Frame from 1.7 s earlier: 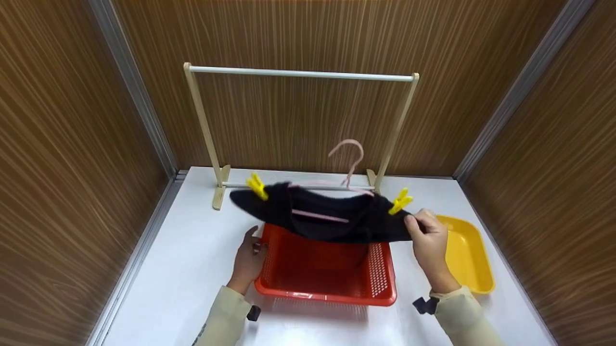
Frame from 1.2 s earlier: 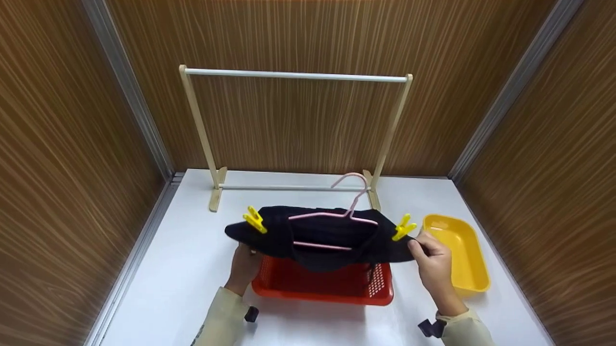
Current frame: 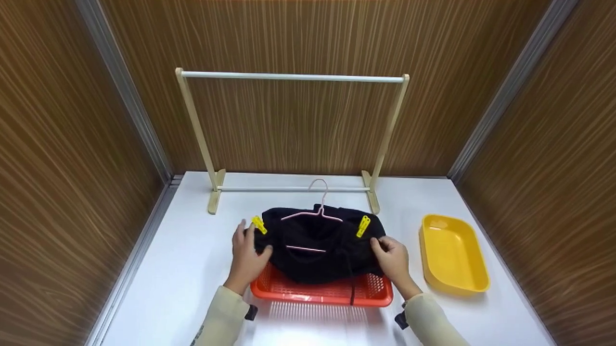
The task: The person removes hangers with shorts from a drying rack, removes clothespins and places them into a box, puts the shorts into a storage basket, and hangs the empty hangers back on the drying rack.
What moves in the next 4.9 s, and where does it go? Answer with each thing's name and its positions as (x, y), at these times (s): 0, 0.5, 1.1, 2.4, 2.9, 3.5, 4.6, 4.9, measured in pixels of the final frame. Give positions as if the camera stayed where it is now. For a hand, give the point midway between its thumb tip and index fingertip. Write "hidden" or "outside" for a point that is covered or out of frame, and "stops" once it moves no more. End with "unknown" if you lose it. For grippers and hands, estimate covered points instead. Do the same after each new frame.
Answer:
left hand: (265, 231) (270, 241) stops
right hand: (379, 243) (373, 233) (369, 234) (368, 233) (368, 230) stops

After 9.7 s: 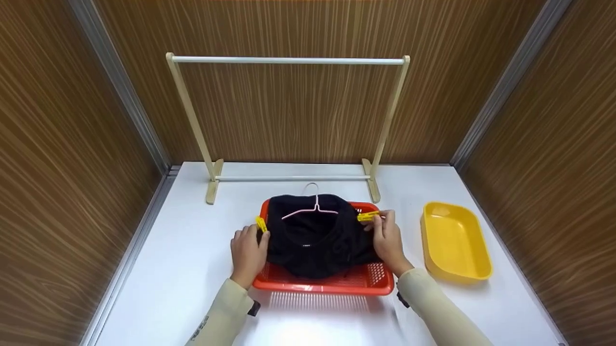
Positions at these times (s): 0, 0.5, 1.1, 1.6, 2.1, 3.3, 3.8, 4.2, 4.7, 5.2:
yellow clothespin: (367, 216) (366, 217) (365, 222) (365, 225) (365, 225) (368, 228) (371, 229) (369, 228) (372, 215) (372, 211)

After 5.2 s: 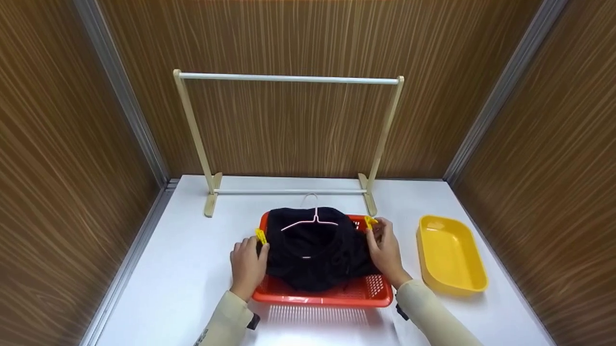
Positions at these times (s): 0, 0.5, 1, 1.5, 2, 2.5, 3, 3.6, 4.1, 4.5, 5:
yellow clothespin: (371, 222) (365, 227) (377, 218) (441, 229) (440, 237) (440, 249) stops
right hand: (375, 222) (370, 226) (386, 217) (442, 224) (444, 235) (450, 234) (403, 219) (364, 237) stops

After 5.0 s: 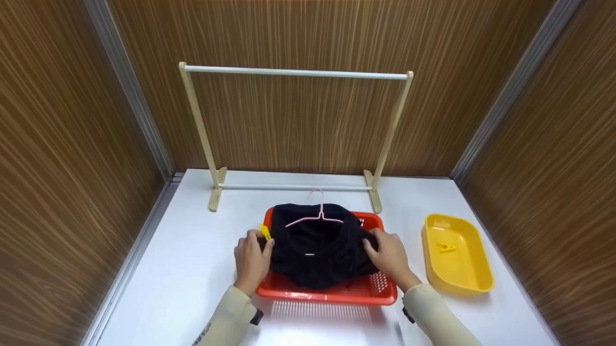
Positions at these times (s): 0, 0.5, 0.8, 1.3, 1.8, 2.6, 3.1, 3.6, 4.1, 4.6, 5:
right hand: (371, 236) (370, 236) (371, 236) (371, 236) (372, 234) (372, 216) (290, 222) (276, 229) (274, 231) (275, 233) (280, 233)

